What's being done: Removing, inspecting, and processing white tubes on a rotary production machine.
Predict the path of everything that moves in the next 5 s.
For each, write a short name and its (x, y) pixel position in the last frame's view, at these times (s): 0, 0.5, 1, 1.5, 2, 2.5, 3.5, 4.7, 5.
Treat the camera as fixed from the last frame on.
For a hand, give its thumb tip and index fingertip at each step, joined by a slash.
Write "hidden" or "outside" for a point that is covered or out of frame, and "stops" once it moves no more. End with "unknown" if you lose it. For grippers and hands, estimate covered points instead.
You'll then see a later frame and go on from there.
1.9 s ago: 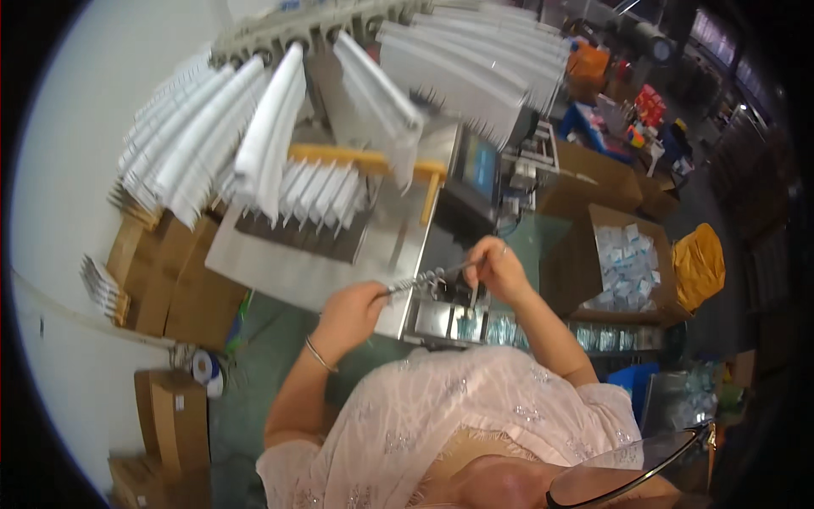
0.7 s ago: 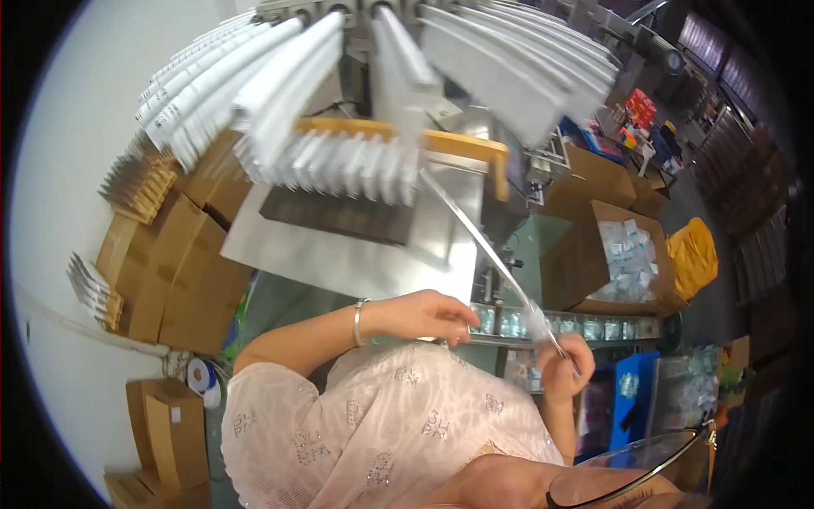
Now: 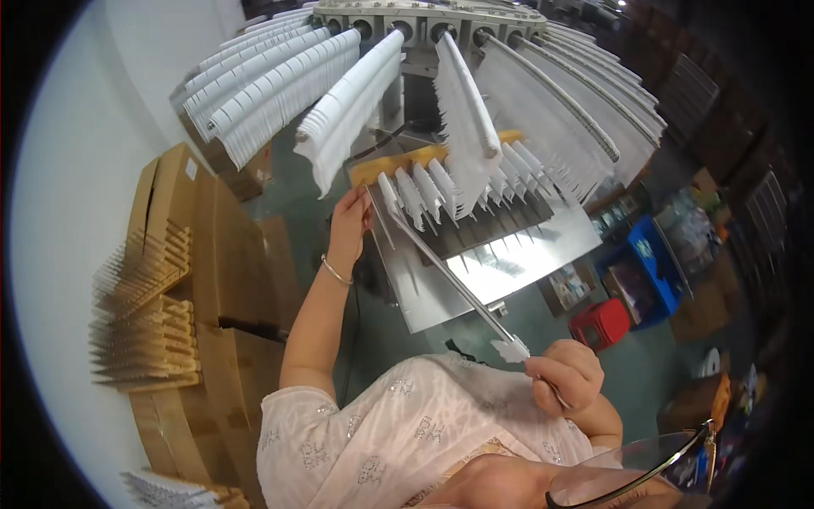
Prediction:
thin metal rod: (464, 293) (462, 297) (473, 294) (498, 303) (481, 276) (557, 333) (686, 263) (673, 212) (671, 189)
row of folded white paper pieces: (392, 204) (437, 249) (455, 257) (496, 303) (467, 260) (523, 304) (673, 253) (662, 234) (655, 204)
left hand: (365, 191)/(374, 194) (412, 233)/(425, 231) (399, 179)/(409, 181) (415, 212)/(417, 185) (423, 223)/(422, 187) (508, 279)/(509, 261) (660, 327)/(660, 331) (663, 200)/(669, 196) (640, 155)/(644, 152)
right hand: (536, 376)/(537, 358) (494, 352)/(490, 342) (503, 343)/(501, 334) (533, 369)/(531, 363) (524, 346)/(510, 334) (606, 372)/(604, 367) (660, 336)/(661, 331) (702, 251)/(701, 246) (702, 225)/(700, 220)

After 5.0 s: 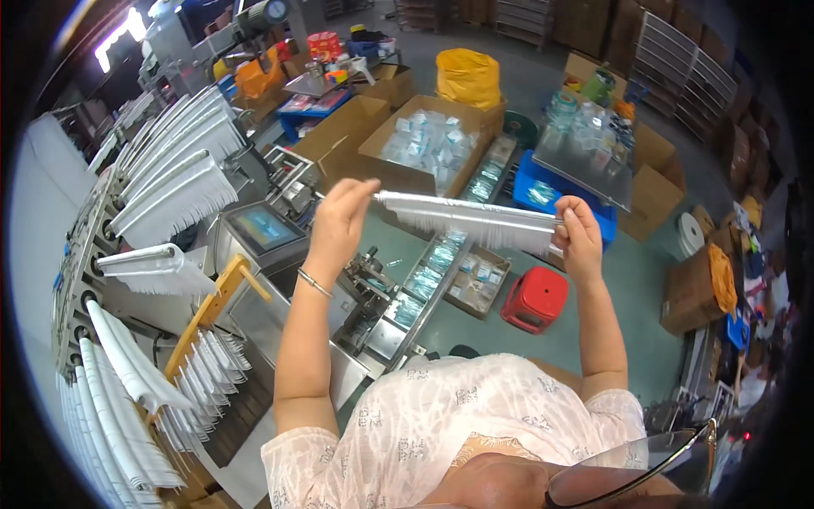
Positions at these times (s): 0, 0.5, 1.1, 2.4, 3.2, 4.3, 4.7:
thin metal rod: (464, 206) (394, 145) (350, 112) (210, 94) (175, 126) stops
row of folded white paper pieces: (468, 221) (401, 146) (354, 109) (225, 85) (182, 127) stops
left hand: (370, 200)/(378, 186) (318, 169)/(319, 161) (284, 151)/(285, 145) (225, 147)/(210, 136) (291, 237)/(288, 229) (299, 278)/(297, 274) (301, 277)/(300, 272)
right hand: (568, 210)/(561, 206) (470, 109)/(462, 111) (402, 72)/(395, 83) (262, 50)/(254, 60) (224, 71)/(219, 86) stops

